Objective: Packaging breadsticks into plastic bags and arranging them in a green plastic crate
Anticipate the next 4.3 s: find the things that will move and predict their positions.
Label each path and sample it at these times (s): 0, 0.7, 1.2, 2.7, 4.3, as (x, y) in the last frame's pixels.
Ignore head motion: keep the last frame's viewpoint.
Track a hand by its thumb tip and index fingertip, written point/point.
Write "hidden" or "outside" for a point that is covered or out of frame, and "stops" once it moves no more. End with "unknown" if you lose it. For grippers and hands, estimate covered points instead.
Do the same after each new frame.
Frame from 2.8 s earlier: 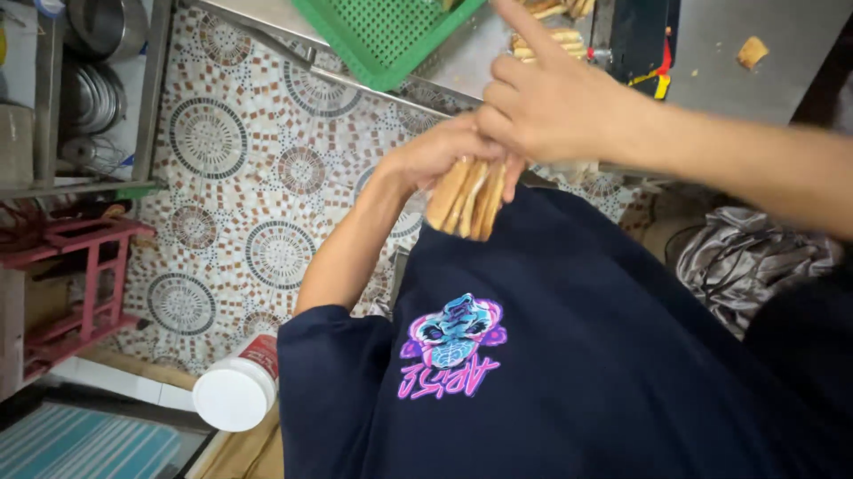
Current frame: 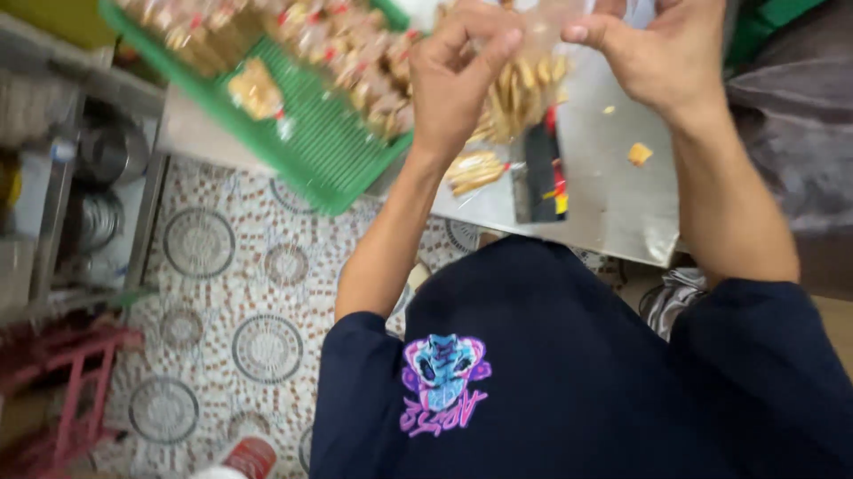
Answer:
clear bag of breadsticks: (524, 82) (242, 369) (336, 309) (379, 353) (480, 186)
left hand: (515, 37)/(512, 39) (230, 375)/(170, 308) (344, 303)/(345, 280) (407, 314)/(419, 326) (514, 192)/(511, 174)

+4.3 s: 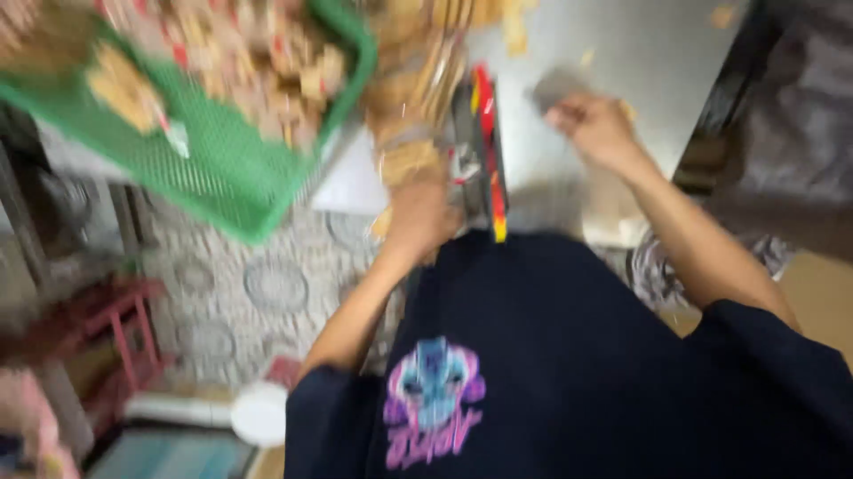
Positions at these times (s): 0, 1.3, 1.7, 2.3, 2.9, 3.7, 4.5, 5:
clear bag of breadsticks: hidden hidden hidden outside (237, 418) (218, 423) (306, 367) (401, 280)
left hand: (448, 203)/(443, 178) (314, 269)/(298, 251) unknown
right hand: (548, 121)/(546, 122) outside unknown

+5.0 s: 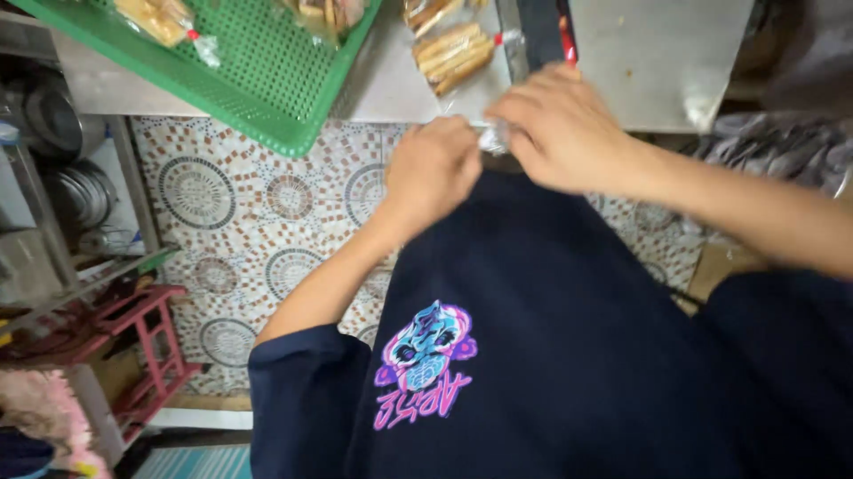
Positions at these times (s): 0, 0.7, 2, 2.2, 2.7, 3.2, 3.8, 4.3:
clear bag of breadsticks: (473, 144) (516, 148) (240, 196) (101, 146) outside outside outside hidden
clear bag of breadsticks: (160, 19) (160, 19) (160, 19) (160, 19) (157, 4) (175, 2) outside outside
left hand: (482, 159)/(472, 160) (566, 102)/(570, 112) (221, 191)/(219, 166) (78, 124)/(74, 107) outside outside (75, 4)/outside outside
right hand: (506, 146)/(492, 142) (576, 90)/(566, 99) outside outside (172, 26)/(189, 16) (175, 29)/(194, 21) outside unknown

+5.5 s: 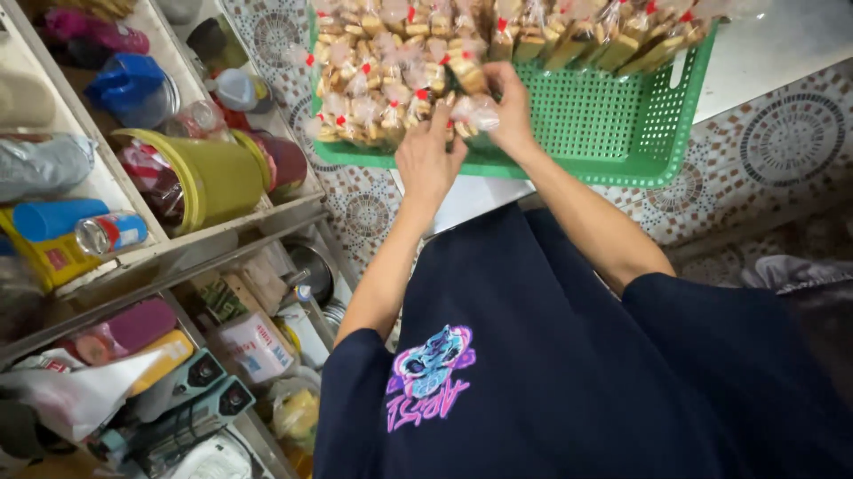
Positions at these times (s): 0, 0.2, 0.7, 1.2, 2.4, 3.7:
clear bag of breadsticks: (473, 109) (466, 119) (474, 131) (460, 129) hidden hidden
clear bag of breadsticks: hidden hidden hidden hidden outside (493, 133)
left hand: (457, 141)/(446, 107) (453, 146)/(443, 110) (444, 148)/(459, 100) (442, 74)/(460, 50) (527, 98)/(529, 68) (480, 162)/(497, 94)
right hand: (472, 95)/(483, 76) (476, 102)/(480, 90) (489, 155)/(475, 82) (507, 125)/(495, 129) outside (480, 163)/(503, 99)

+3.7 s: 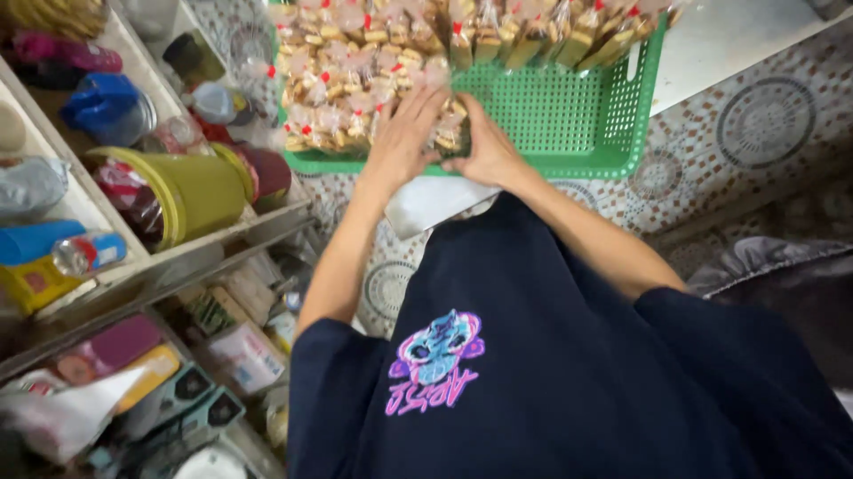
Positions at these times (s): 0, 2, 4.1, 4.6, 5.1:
left hand: (439, 156)/(447, 87) (482, 168)/(475, 124) (493, 93)/(504, 65) (543, 102)/(504, 99) (526, 128)/(501, 104)
right hand: (439, 157)/(457, 92) outside outside (504, 159)/(486, 120) outside

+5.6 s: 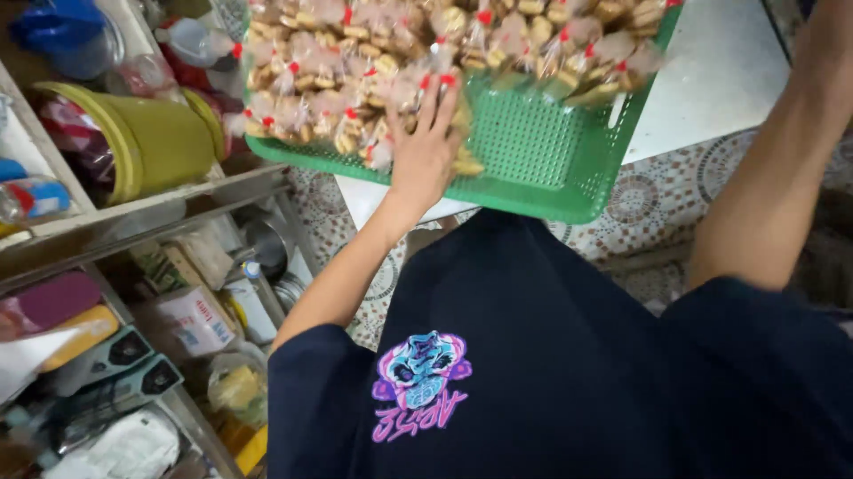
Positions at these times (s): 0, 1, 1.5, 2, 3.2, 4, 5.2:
clear bag of breadsticks: hidden (462, 138) (488, 134) stops
left hand: (445, 161)/(448, 150) (250, 125)/(260, 114) (223, 245)/(235, 225) (490, 317)/(473, 297) (818, 282)/(803, 261) outside outside
right hand: outside (442, 131)/(487, 107) outside outside outside/(805, 318) outside outside

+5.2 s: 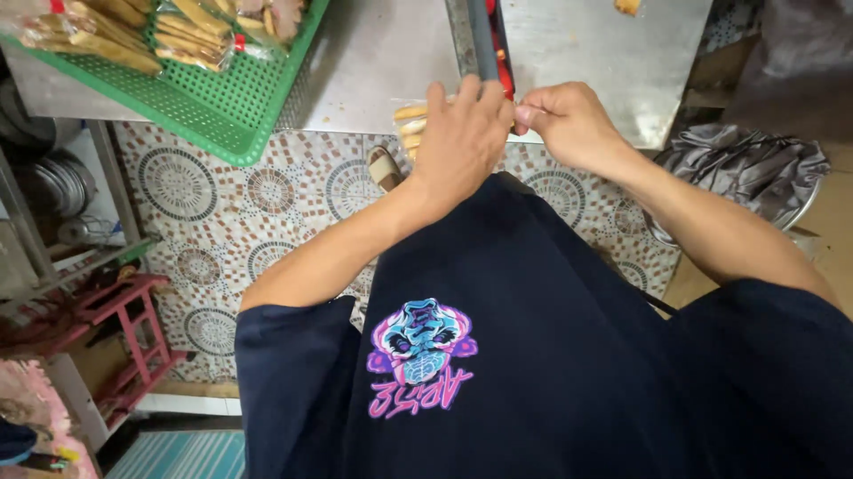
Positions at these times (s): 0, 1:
clear bag of breadsticks: (420, 130) (252, 137)
left hand: (499, 125)/(492, 115) (248, 132)/(260, 72)
right hand: (516, 109)/(518, 135) (266, 172)/(293, 88)

